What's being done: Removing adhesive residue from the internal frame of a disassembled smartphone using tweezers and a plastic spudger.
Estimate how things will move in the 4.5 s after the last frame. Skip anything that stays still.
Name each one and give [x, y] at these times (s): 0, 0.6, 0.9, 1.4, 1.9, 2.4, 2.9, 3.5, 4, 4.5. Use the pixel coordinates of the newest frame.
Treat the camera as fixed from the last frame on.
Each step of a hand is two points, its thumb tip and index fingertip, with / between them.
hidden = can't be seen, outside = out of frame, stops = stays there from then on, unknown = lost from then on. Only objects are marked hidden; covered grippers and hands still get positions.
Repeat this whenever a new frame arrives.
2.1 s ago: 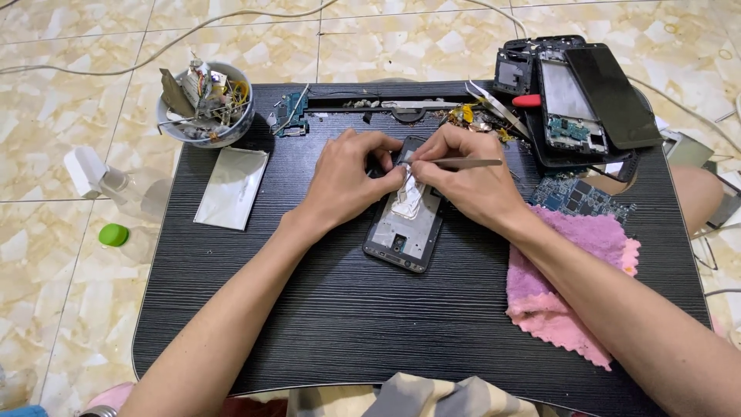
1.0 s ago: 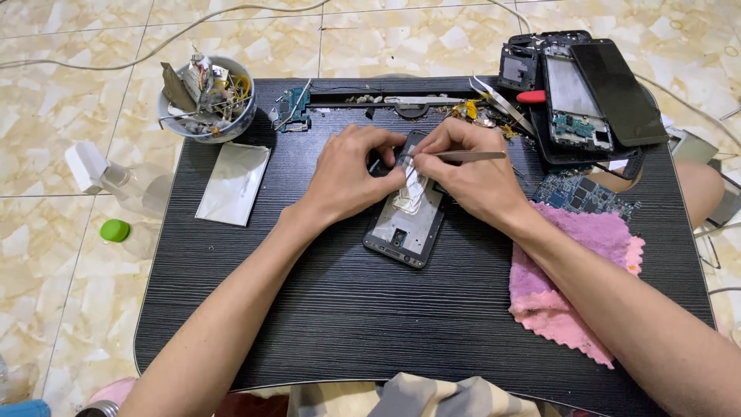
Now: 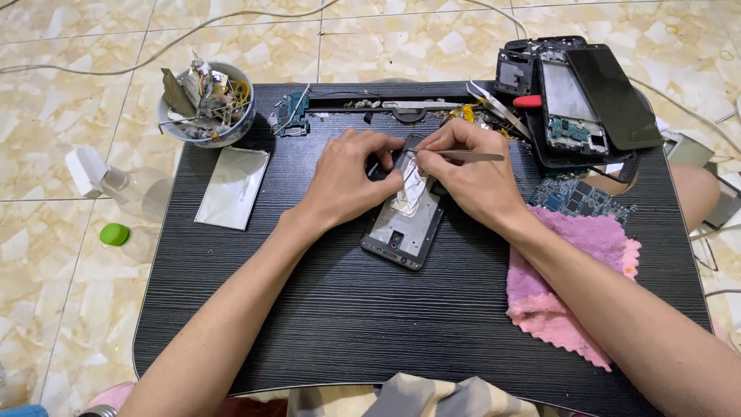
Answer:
left hand: [398, 173]/[404, 145] [401, 174]/[400, 135] [403, 176]/[395, 154] [404, 173]/[391, 168] stops

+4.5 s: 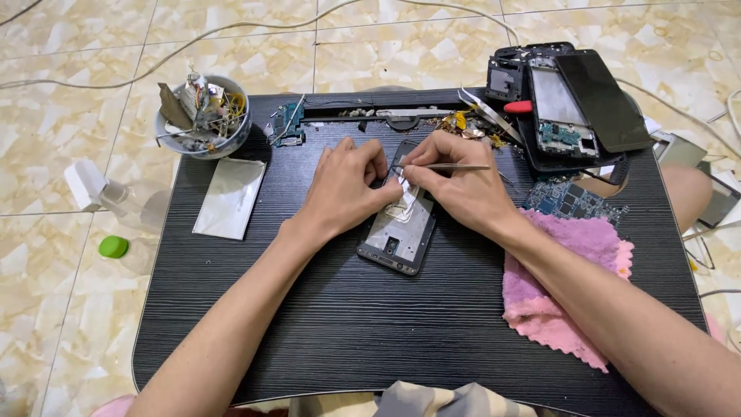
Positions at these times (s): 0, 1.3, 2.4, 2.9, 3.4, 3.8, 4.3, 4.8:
metal tweezers: [441, 166] [442, 161] [446, 153] [445, 162] [464, 149] [461, 150] [452, 155] [447, 160]
left hand: [398, 182]/[382, 179] [396, 181]/[382, 178] [395, 181]/[381, 177] [398, 182]/[380, 179] [398, 152]/[384, 167] [392, 164]/[390, 163] [379, 154]/[380, 160] [379, 166]/[386, 164]
right hand: [408, 171]/[412, 168] [410, 162]/[416, 160] [416, 154]/[416, 154] [408, 167]/[414, 167] [424, 146]/[432, 151] [424, 146]/[429, 149] [415, 156]/[421, 152] [409, 165]/[413, 159]

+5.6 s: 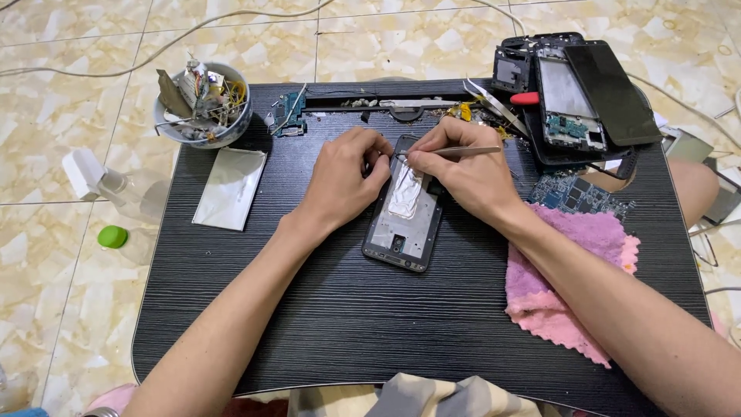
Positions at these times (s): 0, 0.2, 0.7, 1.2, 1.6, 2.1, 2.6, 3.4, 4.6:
metal tweezers: [452, 152] [452, 152] [450, 151] [459, 140] [467, 137] [452, 147] stops
left hand: [383, 157]/[391, 155] [384, 157]/[391, 155] [383, 158]/[391, 154] [402, 159]/[398, 141] [378, 136]/[383, 132] [392, 153]/[395, 149] stops
right hand: [412, 158]/[417, 153] [413, 158]/[417, 155] [412, 157]/[416, 154] [412, 142]/[423, 144] [419, 135]/[428, 141] [415, 152]/[421, 145] stops

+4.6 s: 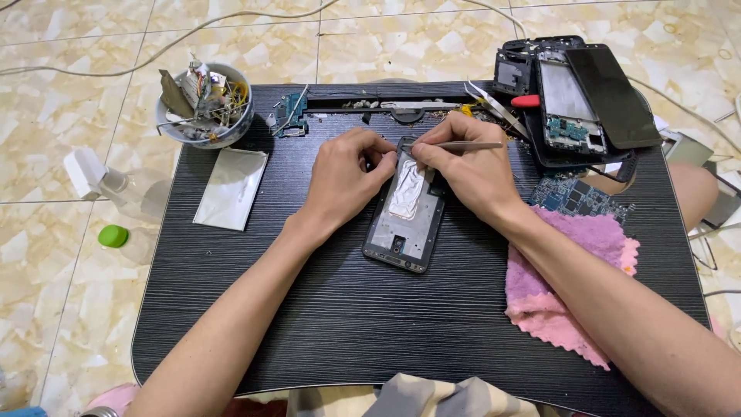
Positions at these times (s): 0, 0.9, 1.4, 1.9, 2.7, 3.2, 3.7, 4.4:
metal tweezers: [454, 145] [452, 146] [452, 146] [458, 141] [468, 138] [461, 142] stops

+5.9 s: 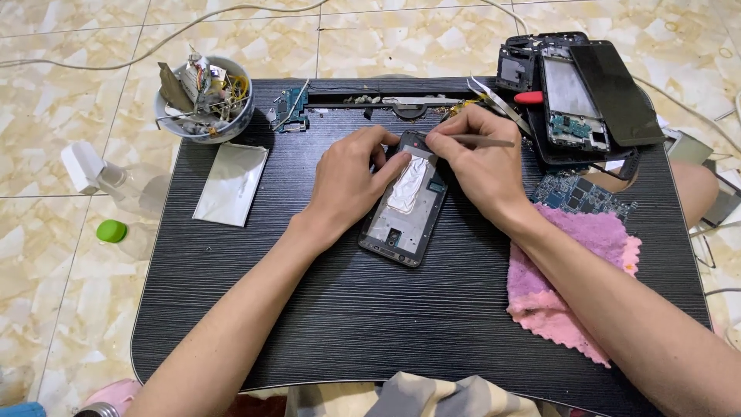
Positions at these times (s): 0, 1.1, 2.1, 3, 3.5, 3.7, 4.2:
phone frame with silver foil patch: [405, 200] [406, 200] [413, 198] [424, 147] [407, 149] [406, 160] [411, 194]
metal tweezers: [465, 139] [469, 139] [477, 140] [510, 120] [480, 142] [470, 149] [468, 150]
left hand: [408, 153]/[396, 141] [407, 153]/[396, 143] [452, 200]/[391, 162] [407, 179]/[400, 122] [392, 152]/[399, 129] [387, 171]/[393, 142] [415, 180]/[414, 147]
right hand: [431, 137]/[437, 135] [432, 136]/[437, 136] [448, 132]/[455, 125] [481, 101]/[491, 104] [438, 118]/[452, 127] [429, 130]/[443, 139] [426, 129]/[439, 136]

